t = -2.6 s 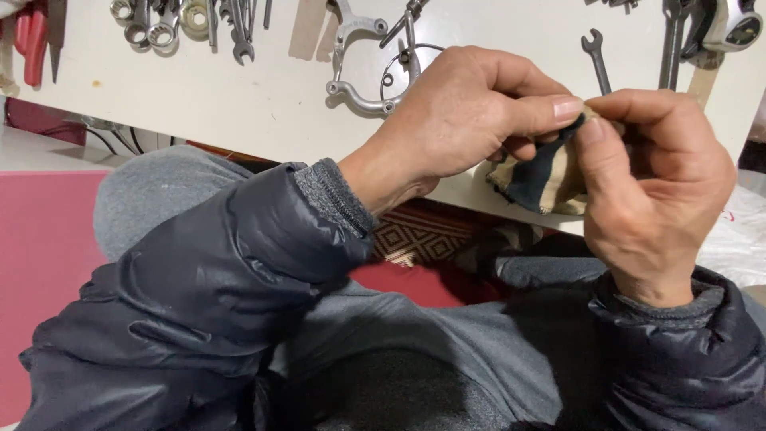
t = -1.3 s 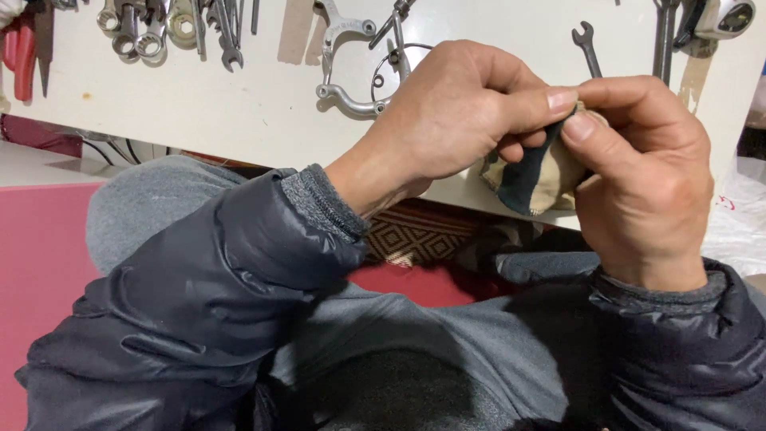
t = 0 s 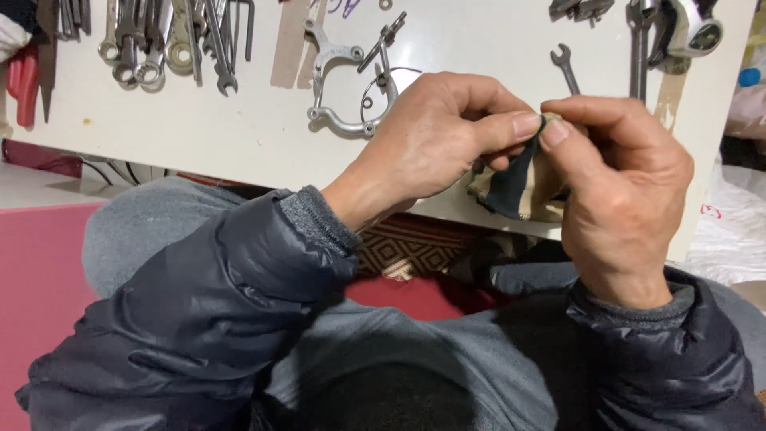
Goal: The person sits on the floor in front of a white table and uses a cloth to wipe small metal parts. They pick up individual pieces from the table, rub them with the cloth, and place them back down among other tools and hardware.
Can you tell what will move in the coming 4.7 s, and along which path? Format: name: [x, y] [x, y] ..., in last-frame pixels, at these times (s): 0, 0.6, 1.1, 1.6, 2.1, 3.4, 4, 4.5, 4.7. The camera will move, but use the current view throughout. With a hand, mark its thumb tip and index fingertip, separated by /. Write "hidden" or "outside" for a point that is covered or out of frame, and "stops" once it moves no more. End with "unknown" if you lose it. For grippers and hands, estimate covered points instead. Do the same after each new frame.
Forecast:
black and tan striped cloth: [521, 177] [529, 178] [523, 184] [526, 181] [527, 193] [527, 175] [719, 158] outside outside
thin metal washer: hidden hidden hidden hidden hidden hidden [530, 104] outside hidden
left hand: [538, 122]/[535, 135] [537, 130]/[534, 146] [536, 128]/[530, 145] [536, 127]/[522, 154] [538, 128]/[530, 131] [527, 130]/[522, 159] [532, 94]/[521, 101] outside outside
right hand: [550, 122]/[552, 110] [551, 109]/[562, 97] [541, 131]/[552, 107] [549, 115]/[560, 106] [540, 137]/[541, 122] [552, 112]/[558, 108] outside outside outside

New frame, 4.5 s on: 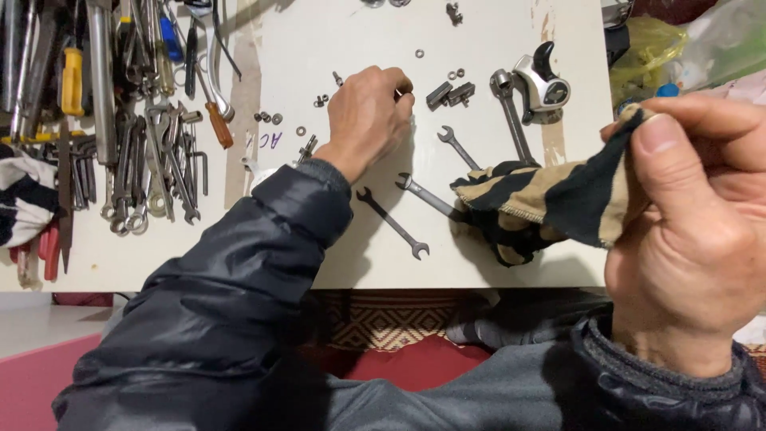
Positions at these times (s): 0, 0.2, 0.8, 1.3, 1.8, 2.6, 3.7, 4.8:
black and tan striped cloth: [557, 201] [556, 199] [570, 191] [561, 179] [539, 182] [446, 231] [432, 232] [429, 219]
thin metal washer: [400, 93] hidden hidden hidden hidden [376, 108] stops
small silver metal ring: [420, 54] [420, 54] [420, 54] [431, 68] [447, 90] hidden hidden [414, 174]
left hand: [405, 90]/[405, 90] [421, 69]/[416, 66] [423, 50]/[424, 41] [409, 53]/[414, 56] [445, 97]/[446, 88] [421, 207]/[408, 188] [416, 195]/[395, 190] [395, 183]/[414, 162]
right hand: [654, 119]/[664, 109] [645, 118]/[658, 107] [654, 115]/[664, 101] [621, 115]/[642, 96] [591, 120]/[608, 93] [479, 175]/[488, 153] [449, 193]/[452, 176] [438, 179]/[460, 161]

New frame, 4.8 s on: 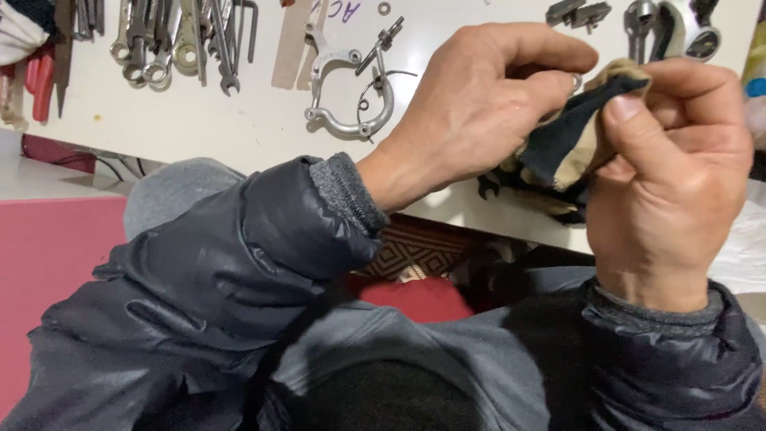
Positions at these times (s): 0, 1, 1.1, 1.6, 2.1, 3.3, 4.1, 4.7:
black and tan striped cloth: [572, 144] [582, 149] [578, 144] [572, 149] [562, 157] [606, 139] outside [745, 135]
small silver metal ring: [576, 83] [585, 97] [582, 89] [580, 103] [580, 99] [577, 131] hidden hidden
left hand: [570, 85]/[593, 64] [574, 100]/[580, 105] [575, 92]/[576, 94] [571, 104]/[571, 115] [571, 93]/[567, 117] [563, 134]/[567, 139] outside outside
right hand: [616, 95]/[651, 78] [633, 81]/[674, 64] [636, 81]/[667, 64] [629, 88]/[639, 67] [592, 104]/[604, 87] [678, 73]/[690, 44] outside outside

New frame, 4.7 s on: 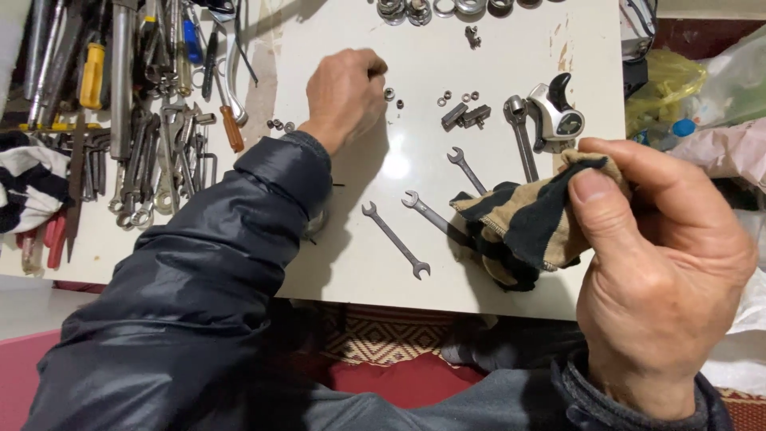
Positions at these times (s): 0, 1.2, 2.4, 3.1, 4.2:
black and tan striped cloth: [527, 221] [447, 238] [415, 240] [406, 254] [391, 253]
small dark metal nut: [400, 104] [398, 186] hidden hidden hidden
left hand: [374, 72]/[384, 69] [391, 189]/[408, 175] [395, 208]/[403, 205] [391, 220]/[405, 214] [385, 212]/[394, 212]
right hand: [582, 170]/[599, 142] [468, 198]/[465, 171] [429, 218]/[438, 174] [418, 220]/[425, 201] [410, 220]/[418, 193]

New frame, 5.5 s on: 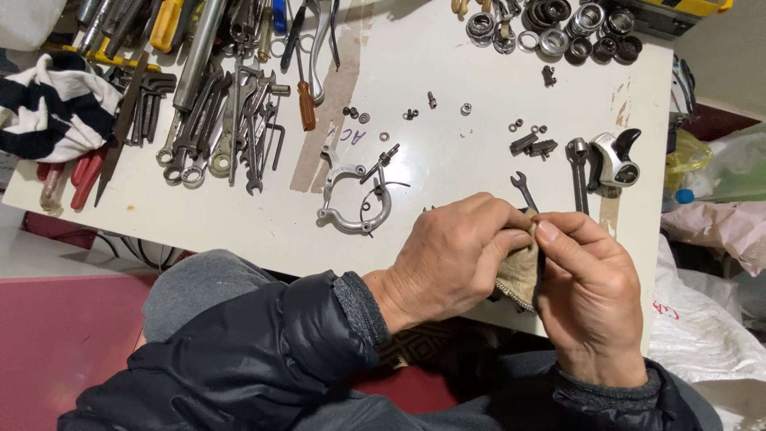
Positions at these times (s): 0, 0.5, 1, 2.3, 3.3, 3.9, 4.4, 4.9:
small dark metal nut: [533, 223] [531, 225] [532, 230] [530, 229] [516, 228] [516, 224] [516, 232] [517, 223]
left hand: [524, 232]/[521, 230] [520, 224]/[523, 221] [517, 233]/[533, 221] [523, 236]/[530, 222] [513, 232]/[522, 212] [506, 230]/[518, 202] [506, 232]/[512, 208] [511, 222]/[516, 209]
right hand: [546, 232]/[539, 220] [549, 225]/[544, 217] [551, 225]/[551, 216] [543, 224]/[547, 216] [523, 235]/[527, 220] [530, 228]/[534, 216] [532, 235]/[542, 205] [519, 234]/[522, 219]

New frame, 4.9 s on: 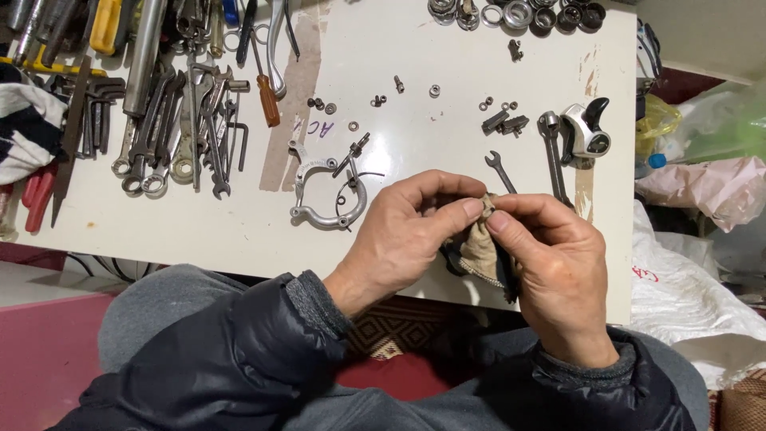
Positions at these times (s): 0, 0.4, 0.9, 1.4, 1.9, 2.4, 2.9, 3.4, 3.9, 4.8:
black and tan striped cloth: [482, 249] [478, 246] [477, 262] [471, 258] [469, 253] [487, 233] [473, 251] [470, 248] [471, 251] [466, 262]
small dark metal nut: [486, 207] [474, 219] [481, 218] [477, 229] [477, 212] [474, 212] [472, 212] [476, 212] [479, 212] [474, 219]
left hand: [479, 207]/[484, 193] [468, 217]/[473, 217] [464, 224]/[482, 207] [469, 225]/[472, 221] [470, 212]/[472, 218] [460, 203]/[466, 202] [468, 211]/[466, 217] [469, 217]/[472, 216] [471, 214]/[469, 210] [467, 219]/[473, 216]
right hand: [489, 218]/[492, 203] [486, 221]/[477, 222] [487, 221]/[487, 214] [484, 231]/[479, 227] [484, 229]/[480, 220] [514, 209]/[516, 199] [480, 224]/[479, 219] [485, 220]/[482, 208] [480, 223]/[484, 202] [478, 222]/[473, 216]

